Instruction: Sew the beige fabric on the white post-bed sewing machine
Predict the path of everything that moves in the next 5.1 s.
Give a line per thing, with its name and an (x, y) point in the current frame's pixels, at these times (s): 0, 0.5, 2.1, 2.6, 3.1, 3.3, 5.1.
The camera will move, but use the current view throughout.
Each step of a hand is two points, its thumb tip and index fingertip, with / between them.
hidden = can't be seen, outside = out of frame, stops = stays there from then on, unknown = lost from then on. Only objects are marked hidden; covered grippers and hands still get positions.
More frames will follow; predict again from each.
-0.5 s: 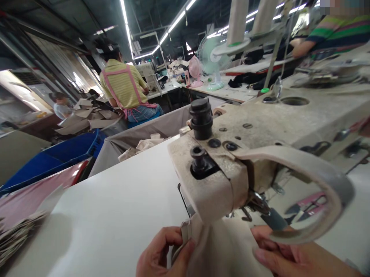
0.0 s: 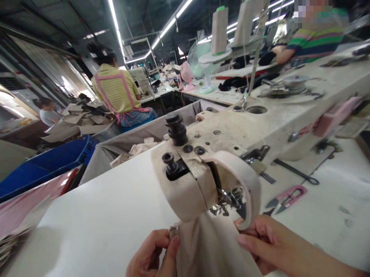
beige fabric piece: (209, 248) (208, 244) (193, 252) (197, 267) (191, 248) (183, 236) (181, 244)
right hand: (231, 240)/(236, 255) (231, 231)/(231, 240) outside/(233, 273) outside outside (257, 272)/(228, 258) (234, 239)/(237, 248)

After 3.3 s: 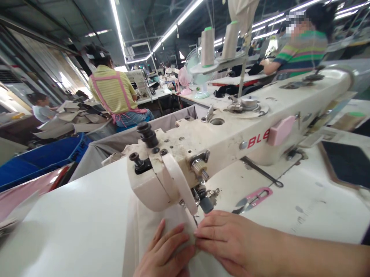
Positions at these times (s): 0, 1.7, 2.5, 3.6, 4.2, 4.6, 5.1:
beige fabric piece: (159, 231) (155, 236) (147, 238) (146, 243) (144, 237) (136, 238) (134, 240)
left hand: (181, 260)/(193, 249) (191, 224)/(192, 225) (181, 209)/(181, 226) (185, 244)/(193, 234) (188, 235)/(194, 223) (180, 229)/(184, 220) (182, 216)/(185, 221)
right hand: (216, 259)/(195, 249) (202, 232)/(203, 240) (202, 250)/(192, 232) (218, 260)/(200, 246) (209, 249)/(197, 241) (208, 242)/(192, 226) (209, 248)/(192, 227)

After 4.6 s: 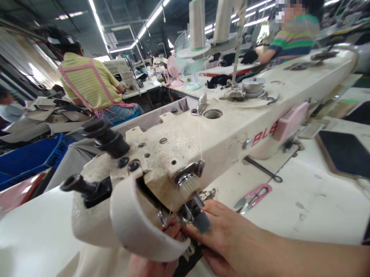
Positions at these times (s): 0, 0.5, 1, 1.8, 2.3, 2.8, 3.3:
beige fabric piece: (119, 263) (114, 269) (112, 267) (113, 267) (115, 264) (116, 262) (118, 258)
left hand: (174, 240)/(178, 228) (174, 228)/(179, 232) (173, 235)/(183, 225) (170, 229)/(173, 225) (169, 226)/(174, 224) (171, 225)/(177, 223) (171, 221)/(168, 218)
right hand: (206, 256)/(187, 237) (207, 261)/(187, 237) (215, 245)/(194, 236) (208, 238)/(195, 233) (205, 237)/(190, 228) stops

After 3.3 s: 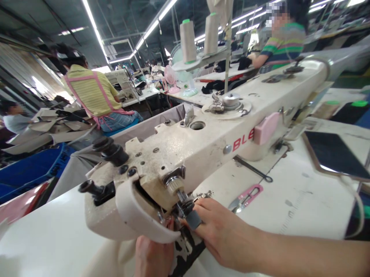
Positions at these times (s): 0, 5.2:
beige fabric piece: (120, 259) outside
right hand: (200, 238)/(188, 229) outside

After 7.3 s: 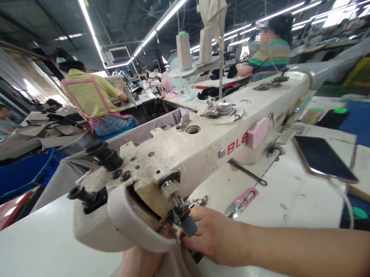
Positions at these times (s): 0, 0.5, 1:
beige fabric piece: (173, 263) (168, 264) (164, 273)

